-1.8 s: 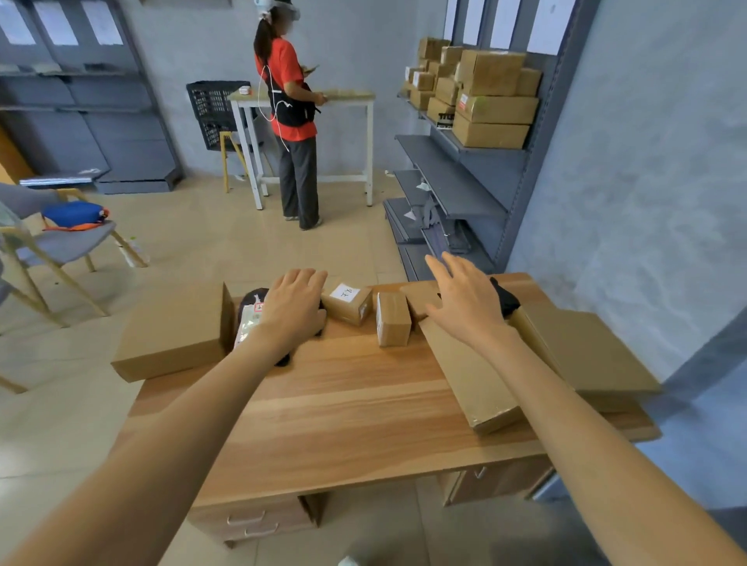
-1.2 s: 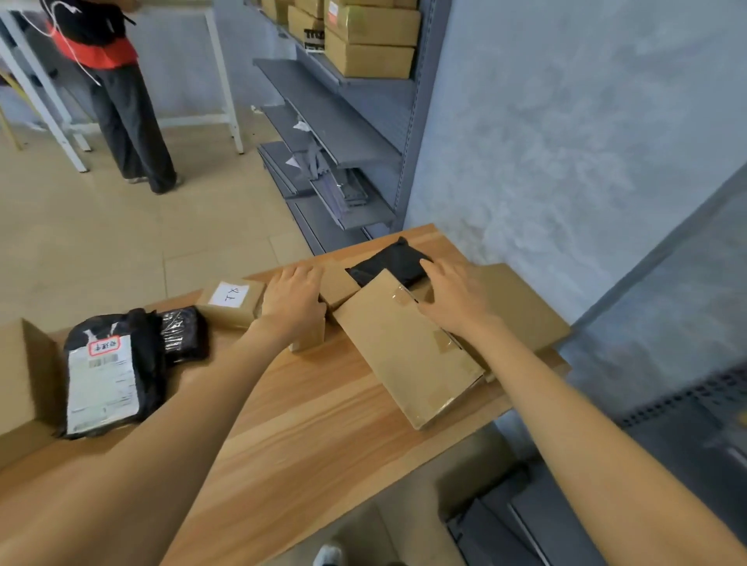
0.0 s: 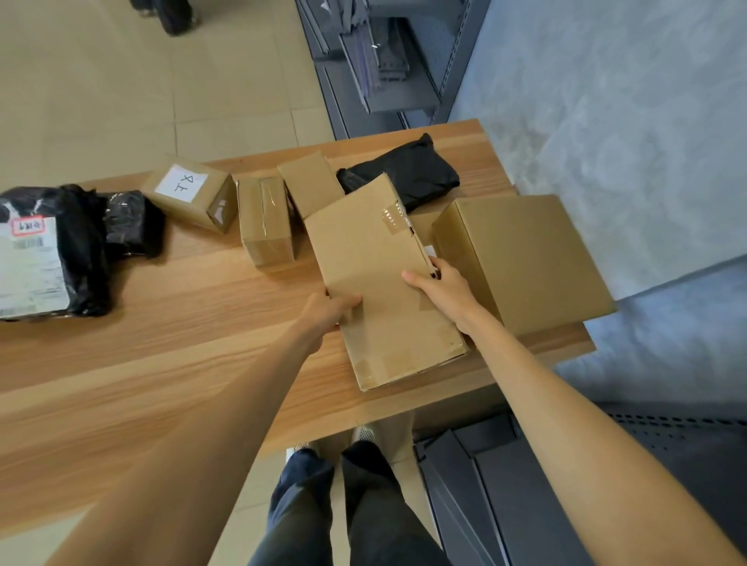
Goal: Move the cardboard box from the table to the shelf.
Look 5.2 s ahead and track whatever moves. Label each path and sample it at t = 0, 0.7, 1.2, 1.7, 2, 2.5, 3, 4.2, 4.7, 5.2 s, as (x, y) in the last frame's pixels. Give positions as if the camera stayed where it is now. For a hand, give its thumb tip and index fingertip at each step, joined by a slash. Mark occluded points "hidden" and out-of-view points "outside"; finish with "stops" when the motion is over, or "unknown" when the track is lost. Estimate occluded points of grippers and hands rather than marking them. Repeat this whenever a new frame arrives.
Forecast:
long flat cardboard box: (383, 284) (392, 89) (363, 44) outside outside outside (391, 23) outside outside hidden
left hand: (360, 294)/(349, 290) (252, 102)/outside (258, 61)/outside (238, 11)/outside outside outside (269, 13)/outside outside outside unknown
right hand: (403, 271)/(417, 260) (430, 27)/(434, 62) outside/(396, 6) outside outside outside (330, 12)/outside outside outside unknown

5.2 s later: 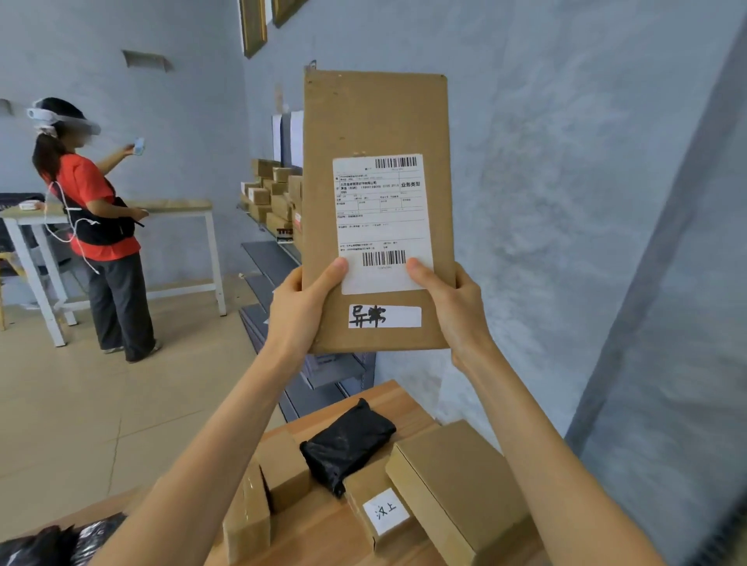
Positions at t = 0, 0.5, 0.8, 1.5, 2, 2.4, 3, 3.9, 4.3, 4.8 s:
long flat cardboard box: (378, 212) (503, 238) hidden hidden hidden hidden hidden hidden hidden hidden
left hand: (342, 260)/(333, 263) (442, 307)/(438, 307) outside unknown
right hand: (407, 262)/(416, 255) (559, 343)/(591, 328) unknown

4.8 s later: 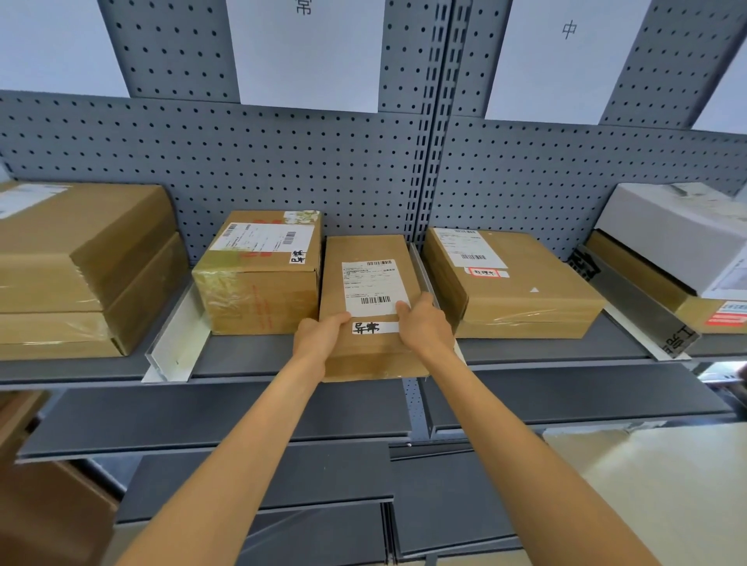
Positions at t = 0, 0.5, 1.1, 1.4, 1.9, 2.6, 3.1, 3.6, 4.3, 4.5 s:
long flat cardboard box: (372, 303) (376, 307) (379, 327) (379, 327) hidden hidden hidden hidden hidden hidden
left hand: (347, 312)/(332, 321) (337, 304)/(328, 311) (225, 246)/(182, 197) outside unknown
right hand: (405, 300)/(418, 303) (405, 277)/(418, 274) (315, 215)/(315, 161) (106, 250)/(80, 161) outside unknown

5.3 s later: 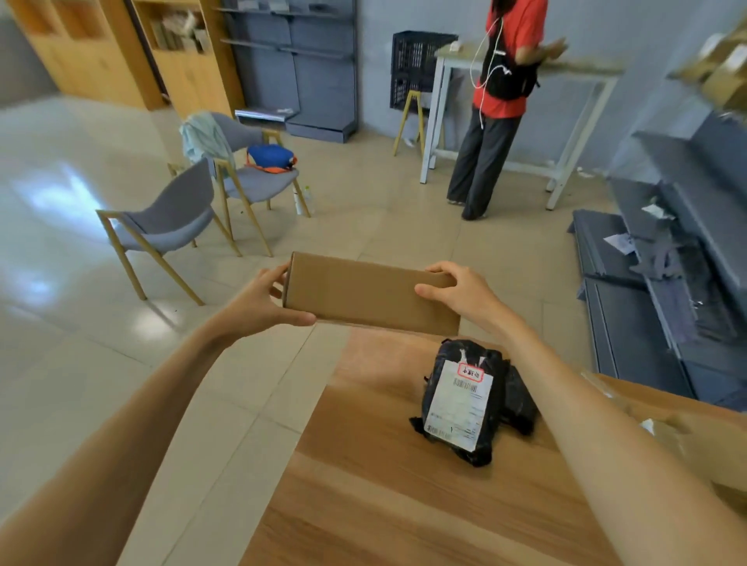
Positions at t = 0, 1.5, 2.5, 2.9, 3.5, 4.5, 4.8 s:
square cardboard box with red-bordered sticker: (371, 294) (396, 253) (454, 278) (588, 283) hidden hidden hidden
left hand: (318, 317)/(303, 259) (314, 219)/(256, 160) (398, 277)/(387, 274) (507, 290)/(490, 274) outside unknown
right hand: (413, 287)/(418, 277) (450, 204)/(468, 168) (537, 301)/(536, 285) (713, 330)/(700, 322) unknown

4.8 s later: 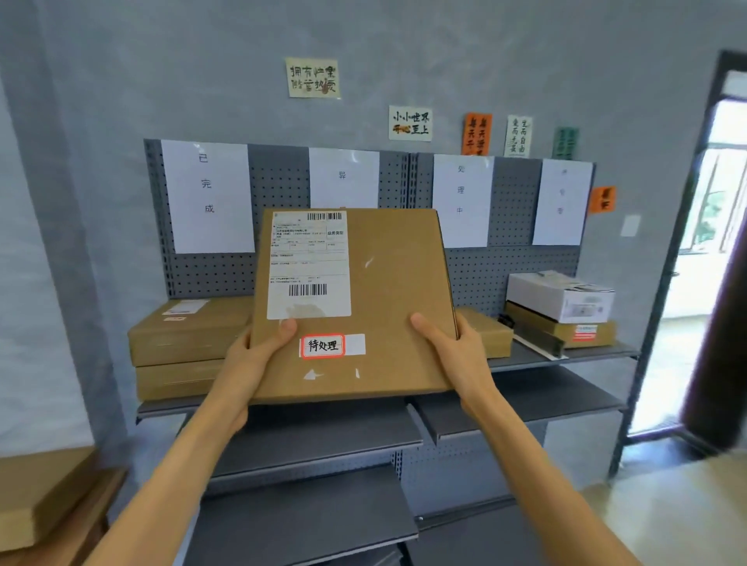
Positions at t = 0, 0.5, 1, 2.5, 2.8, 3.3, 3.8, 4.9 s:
square cardboard box with red-bordered sticker: (354, 303) (445, 300) (528, 285) (571, 244) (553, 237) (531, 265) (524, 285) (511, 282)
left hand: (295, 323)/(286, 317) (407, 303)/(391, 299) (485, 275)/(475, 277) (596, 237)/(583, 244) (583, 228)/(567, 237) (568, 245)/(557, 256) (560, 254)/(548, 269) (562, 246)/(542, 243)
right hand: (411, 316)/(426, 309) (504, 305)/(522, 304) (573, 279)/(593, 280) (655, 232)/(651, 240) (630, 225)/(625, 235) (606, 240)/(603, 252) (597, 254)/(597, 268) (591, 237)/(588, 224)

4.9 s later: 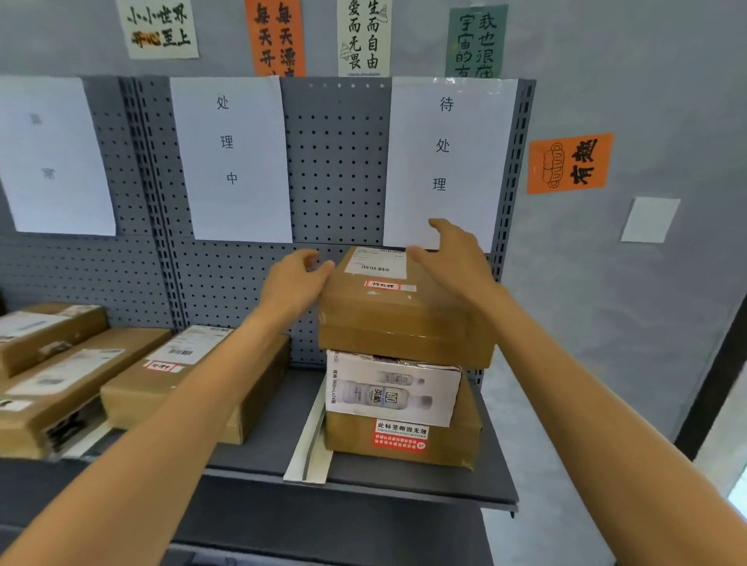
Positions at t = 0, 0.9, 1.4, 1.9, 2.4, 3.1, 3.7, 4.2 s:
left hand: (331, 258)/(314, 248) outside outside outside outside outside outside outside
right hand: (407, 245)/(431, 214) outside outside outside outside outside outside outside

